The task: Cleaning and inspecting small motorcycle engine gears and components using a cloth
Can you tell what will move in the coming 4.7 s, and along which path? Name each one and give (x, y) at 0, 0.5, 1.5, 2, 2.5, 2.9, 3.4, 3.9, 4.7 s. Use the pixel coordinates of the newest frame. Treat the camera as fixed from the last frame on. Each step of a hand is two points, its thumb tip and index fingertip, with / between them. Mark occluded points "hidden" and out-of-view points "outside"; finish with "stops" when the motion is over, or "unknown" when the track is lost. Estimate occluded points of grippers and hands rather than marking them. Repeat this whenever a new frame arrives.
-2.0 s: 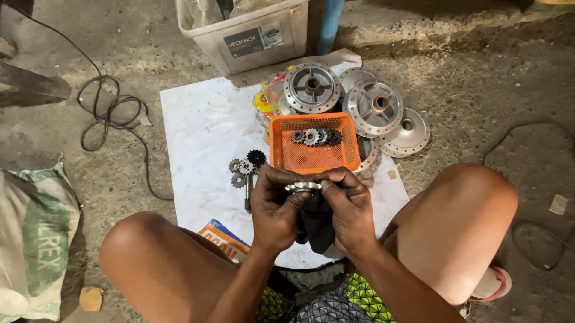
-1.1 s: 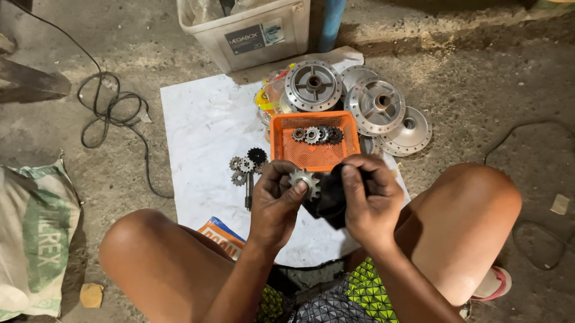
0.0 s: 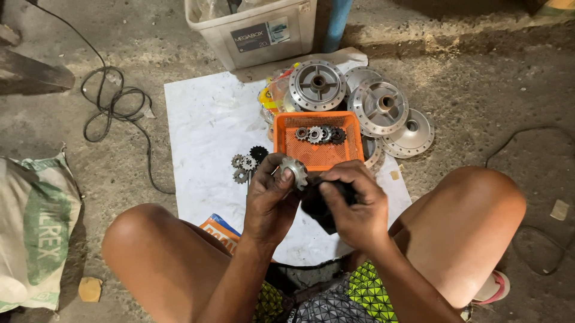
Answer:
small silver sprocket gear: (293, 173) (299, 174) (307, 174) (313, 162) (324, 107) (313, 111) (320, 108) (322, 124) (320, 107)
black cloth: (322, 203) (318, 199) (319, 202) (326, 201) (381, 151) (352, 173) (359, 122) (352, 178) (357, 160)
left hand: (286, 171)/(285, 160) (304, 176)/(288, 170) (315, 177)/(294, 178) (323, 168)/(304, 160) (331, 116)/(326, 95) (320, 112)/(311, 99) (323, 116)/(308, 108) (334, 130)/(320, 120) (327, 107)/(314, 98)
right hand: (323, 185)/(326, 178) (317, 183)/(322, 176) (322, 178)/(322, 171) (331, 172)/(327, 165) (348, 117)/(342, 113) (343, 116)/(332, 111) (334, 119)/(339, 106) (345, 129)/(340, 125) (355, 97)/(351, 90)

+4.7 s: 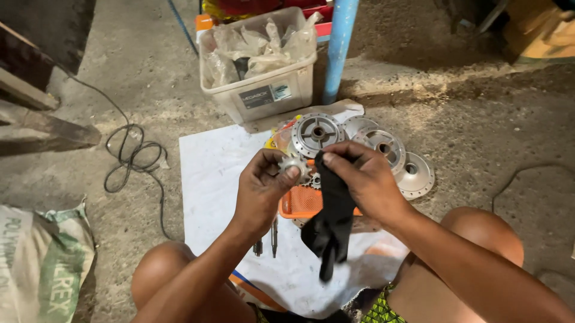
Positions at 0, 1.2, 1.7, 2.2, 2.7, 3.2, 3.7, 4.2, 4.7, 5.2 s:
small silver sprocket gear: (293, 169) (288, 182) (285, 182) (285, 181) (293, 195) (292, 200) (296, 198) (293, 201) (291, 199) (294, 205)
black cloth: (330, 215) (319, 212) (321, 227) (319, 214) (325, 220) (326, 223) (327, 223) (321, 225) (324, 220) (324, 221)
left hand: (298, 169)/(288, 161) (293, 191)/(290, 175) (289, 191)/(286, 177) (289, 190)/(286, 179) (291, 188)/(296, 189) (289, 187)/(298, 194) (289, 185)/(299, 197) (291, 192)/(294, 195) (289, 197)/(287, 193) (285, 194)/(290, 206)
right hand: (323, 159)/(320, 152) (305, 193)/(303, 184) (303, 193)/(300, 182) (304, 191)/(300, 179) (310, 195)/(302, 185) (312, 202)/(305, 192) (313, 201)/(305, 192) (313, 203)/(305, 192) (310, 200)/(305, 188) (307, 204)/(304, 192)

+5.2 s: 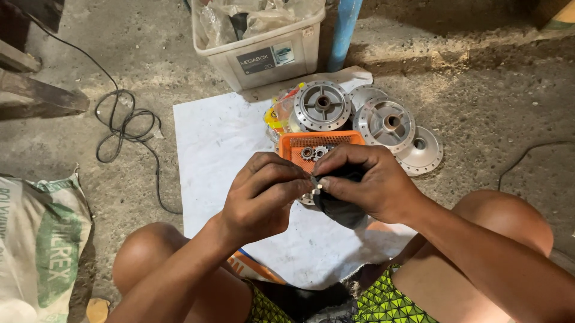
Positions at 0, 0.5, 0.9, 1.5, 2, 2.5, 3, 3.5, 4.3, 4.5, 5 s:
black cloth: (341, 205) (342, 206) (338, 208) (336, 214) (334, 212) (331, 216) (329, 213) (328, 211) (335, 209) (335, 212) (339, 213)
right hand: (323, 186)/(320, 172) (325, 188)/(320, 177) (327, 189)/(324, 178) (326, 190)/(322, 179) (327, 184)/(319, 173) (324, 184)/(316, 171) (323, 182)/(315, 172) (324, 181)/(317, 170) (323, 190)/(320, 179) (323, 197)/(320, 185) (327, 197)/(321, 187)

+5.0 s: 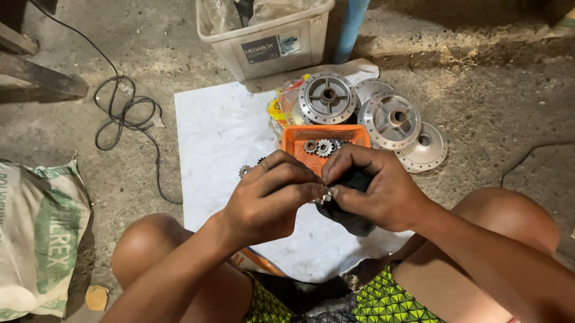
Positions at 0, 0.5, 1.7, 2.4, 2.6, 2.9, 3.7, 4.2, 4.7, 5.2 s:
small silver sprocket gear: (322, 194) (306, 173) (303, 161) (304, 163) (309, 172) (305, 162) (306, 160) (307, 148) (314, 132) (302, 168)
black cloth: (348, 211) (346, 206) (343, 203) (348, 198) (350, 218) (347, 207) (343, 205) (336, 199) (329, 180) (341, 202)
left hand: (312, 178)/(319, 195) (313, 186)/(309, 168) (309, 170)/(298, 152) (314, 173)/(302, 156) (315, 187)/(307, 168) (308, 174)/(302, 156) (311, 172)/(299, 152) (316, 159)/(305, 141) (322, 142)/(307, 126) (301, 173)/(297, 149)
right hand: (335, 195)/(330, 184) (334, 189)/(335, 171) (329, 173)/(326, 162) (324, 180)/(324, 167) (332, 191)/(331, 177) (335, 173)/(328, 162) (327, 175)/(325, 159) (330, 155)/(324, 144) (333, 147)/(330, 135) (355, 156)/(337, 145)

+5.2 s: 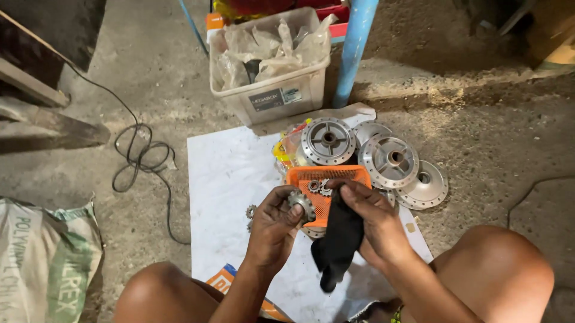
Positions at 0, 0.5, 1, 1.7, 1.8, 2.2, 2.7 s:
black cloth: (338, 238) (324, 236) (323, 245) (327, 239) (329, 241) (330, 261) (326, 250)
left hand: (300, 211)/(296, 190) (301, 219)/(291, 200) (307, 226)/(297, 209) (293, 209)/(289, 196) (295, 211)/(288, 201) (302, 219)/(288, 209) (310, 220)/(298, 208)
right hand: (347, 195)/(331, 185) (318, 218)/(311, 207) (326, 221)/(318, 215) (321, 223)/(321, 213) (318, 223)/(317, 215) (321, 225)/(316, 217) (327, 216)/(320, 212)

